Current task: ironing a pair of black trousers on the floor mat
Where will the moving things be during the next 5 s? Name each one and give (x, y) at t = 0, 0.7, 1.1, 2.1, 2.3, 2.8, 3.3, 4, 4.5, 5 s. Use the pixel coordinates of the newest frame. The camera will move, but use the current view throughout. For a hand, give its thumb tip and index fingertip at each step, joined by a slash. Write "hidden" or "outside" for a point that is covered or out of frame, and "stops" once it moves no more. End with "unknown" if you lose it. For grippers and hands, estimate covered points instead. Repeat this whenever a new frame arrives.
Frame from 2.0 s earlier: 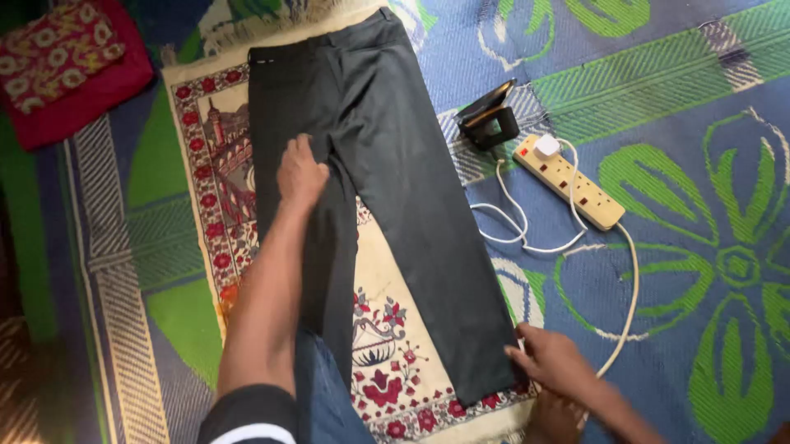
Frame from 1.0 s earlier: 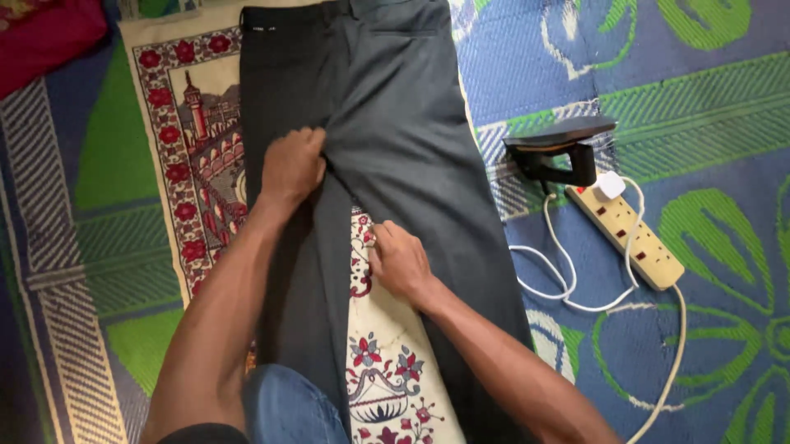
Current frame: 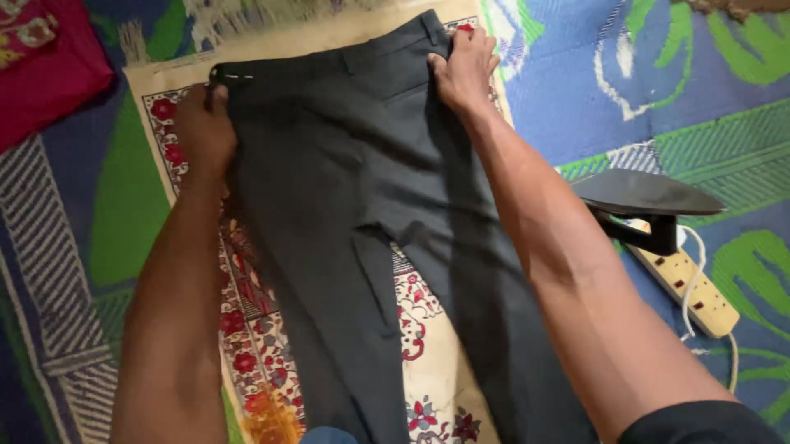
black trousers: (395, 222) (394, 229) (393, 235) (407, 247) (410, 252) (390, 247) (390, 246) (379, 240) (380, 235) (406, 259)
left hand: (222, 85)/(215, 93) (231, 88)/(213, 88) (247, 116)/(224, 110) (446, 284)/(420, 244) (438, 298)/(406, 268) (419, 307)/(408, 312) (456, 354)/(442, 351) (478, 410)/(472, 401) (481, 442)/outside (469, 342)/(471, 309)

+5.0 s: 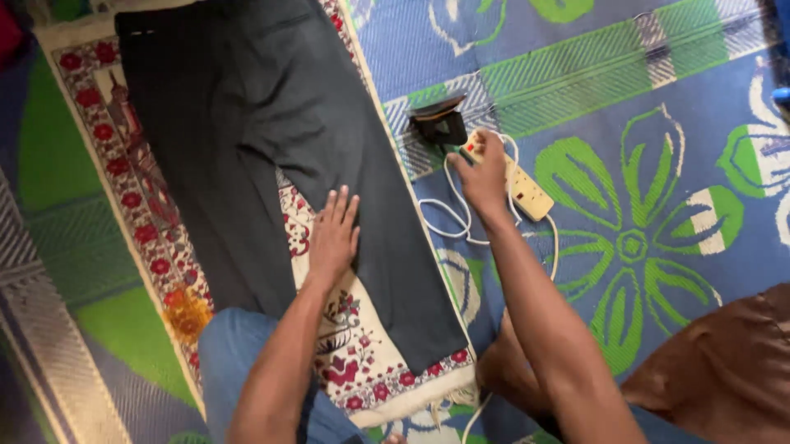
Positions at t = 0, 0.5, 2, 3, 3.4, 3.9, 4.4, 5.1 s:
black clothes iron: (439, 122) (430, 94) (413, 190) (470, 146) (440, 145) (421, 146) (438, 146) (436, 133)
left hand: (356, 232)/(351, 201) (351, 215)/(338, 186) (318, 181)/(294, 150) (394, 136)/(365, 100) (298, 157)/(264, 130) (295, 159)/(263, 127) (315, 218)/(286, 198) (315, 223)/(311, 231)
right hand: (454, 157)/(476, 143) (426, 103)/(444, 103) (420, 179)/(431, 169) (488, 143)/(505, 138) (456, 146)/(476, 137) (437, 148)/(454, 138) (457, 158)/(473, 145) (451, 138)/(473, 129)

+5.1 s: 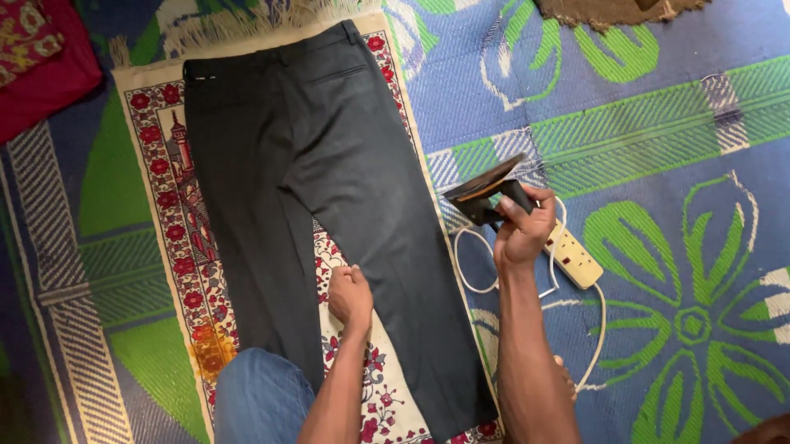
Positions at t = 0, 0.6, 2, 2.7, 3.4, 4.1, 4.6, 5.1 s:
black clothes iron: (490, 195) (459, 249) (422, 244) (389, 189) (368, 199) (371, 210) (377, 221) (403, 255)
left hand: (356, 267)/(351, 274) (371, 265)/(351, 232) (336, 216)/(314, 187) (337, 222)/(315, 190) (323, 221)/(306, 190) (314, 222)/(303, 190) stops
right hand: (506, 202)/(530, 195) (506, 230)/(494, 217) (415, 228)/(429, 221) (382, 180)/(389, 174) (356, 194)/(362, 182) (352, 215)/(358, 204) (355, 231)/(360, 218) (379, 267)/(387, 257)

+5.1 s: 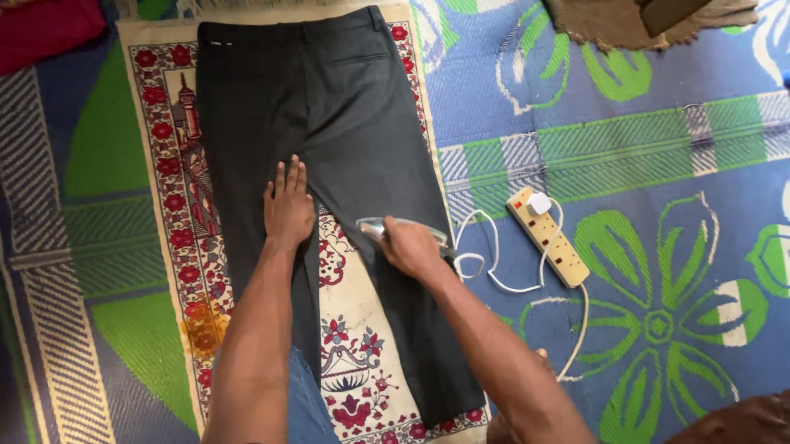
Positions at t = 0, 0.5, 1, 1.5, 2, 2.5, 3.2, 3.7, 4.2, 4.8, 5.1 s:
black clothes iron: (404, 237) (413, 262) (417, 242) (428, 198) (417, 188) (413, 192) (412, 115) (405, 108) (414, 171) (480, 204) (483, 174)
left hand: (311, 196)/(301, 162) (341, 197)/(302, 158) (377, 213)/(361, 178) (384, 220)/(366, 186) (385, 220)/(367, 186) (385, 220)/(365, 184) (381, 220)/(362, 184) (381, 221)/(361, 186) (381, 229)/(360, 195) (384, 290)/(356, 259) (386, 289)/(357, 258)
right hand: (379, 247)/(388, 237) (394, 264)/(405, 257) (409, 235)/(421, 233) (427, 184)/(440, 175) (415, 168)/(429, 160) (408, 173)/(422, 166) (407, 87)/(420, 79) (399, 75)/(410, 65) (407, 156)/(415, 142) (498, 197)/(507, 190) (508, 175)/(522, 166)

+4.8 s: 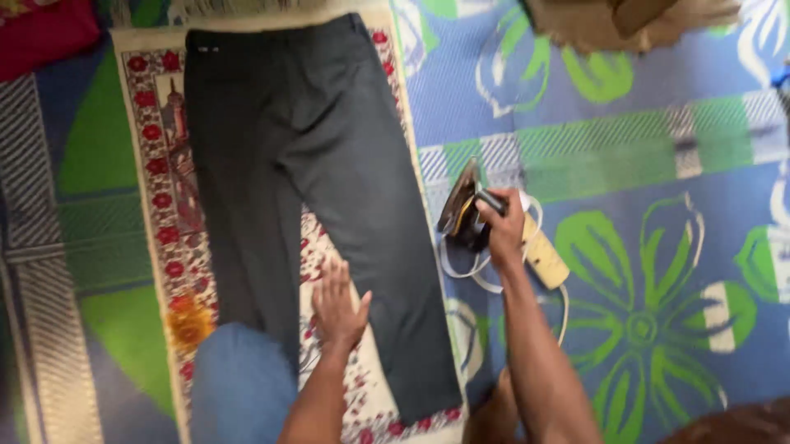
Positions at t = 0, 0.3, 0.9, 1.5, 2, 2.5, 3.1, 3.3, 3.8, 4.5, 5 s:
black trousers: (315, 180) (315, 180) (315, 180) (302, 168) (304, 163) (302, 164) (312, 167) (308, 151) stops
black clothes iron: (468, 210) (471, 180) (467, 135) (460, 111) (460, 111) (460, 111) (460, 111) (460, 111) (467, 108) (380, 191) (363, 192)
left hand: (369, 291)/(341, 260) (371, 290)/(343, 259) (371, 291)/(344, 258) (328, 209)/(314, 214) (353, 235)/(339, 242) (381, 324)/(370, 322) (398, 404)/(389, 405) (411, 357)/(385, 361) (405, 326)/(387, 291) (399, 327)/(384, 296) (398, 329)/(382, 296)
right hand: (479, 201)/(488, 194) (487, 179)/(501, 170) (476, 150)/(497, 132) (365, 293)/(372, 259) (356, 317)/(368, 275) (416, 326)/(437, 292) (428, 381)/(445, 344) (465, 262)/(498, 240) (484, 143)/(502, 121) (365, 190)/(378, 180) (346, 191)/(359, 184)

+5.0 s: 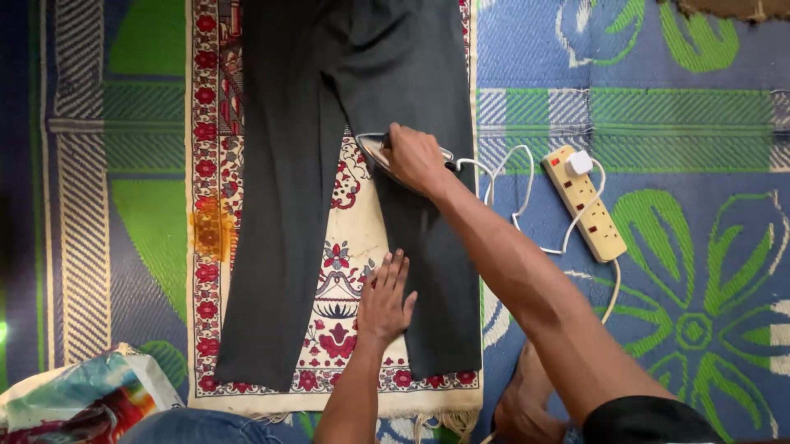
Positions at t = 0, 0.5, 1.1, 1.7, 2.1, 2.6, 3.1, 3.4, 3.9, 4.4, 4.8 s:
black clothes iron: (400, 157) (414, 170) (406, 185) (427, 190) (424, 178) (415, 183) (417, 205) (424, 214) (437, 237) (502, 197) (440, 200)
left hand: (413, 293)/(403, 257) (412, 294)/(401, 258) (410, 292)/(401, 263) (369, 189)/(362, 155) (371, 197)/(358, 151) (372, 213)/(353, 146) (372, 164)/(377, 136) (374, 174)/(369, 133) (373, 174)/(367, 130) (405, 263)/(389, 234) (418, 302)/(397, 279)
right hand: (385, 143)/(400, 138) (392, 166)/(405, 165) (391, 180)/(405, 177) (420, 177)/(432, 177) (418, 162)/(432, 159) (393, 186)/(404, 175) (392, 211)/(403, 199) (402, 227)/(413, 213) (415, 259)/(421, 241) (505, 185)/(513, 179) (447, 191)/(467, 183)

